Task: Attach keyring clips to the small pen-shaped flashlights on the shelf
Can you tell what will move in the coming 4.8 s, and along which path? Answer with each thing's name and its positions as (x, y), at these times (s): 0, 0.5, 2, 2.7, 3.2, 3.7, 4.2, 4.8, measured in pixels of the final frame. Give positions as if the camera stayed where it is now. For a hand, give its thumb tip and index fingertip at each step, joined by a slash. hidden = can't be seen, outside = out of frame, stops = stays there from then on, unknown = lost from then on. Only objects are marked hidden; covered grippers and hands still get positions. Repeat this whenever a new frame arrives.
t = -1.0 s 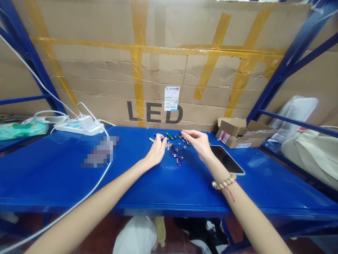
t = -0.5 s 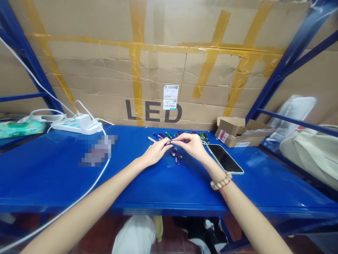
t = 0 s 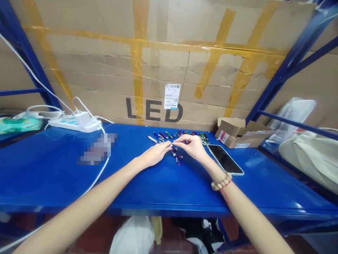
small blue pen-shaped flashlight: (171, 145) (172, 147) (159, 135) (139, 128) (144, 130) (150, 132) (149, 129) (154, 132)
left hand: (172, 147)/(175, 147) (172, 149)/(175, 149) (162, 135)/(162, 138) (144, 131)/(141, 130) unknown
right hand: (174, 143)/(174, 142) (175, 145)/(175, 146) (181, 137)/(180, 143) (198, 136)/(192, 131) (208, 130)/(202, 123) (175, 140)/(171, 135) (176, 141)/(173, 138) (177, 145)/(179, 147)

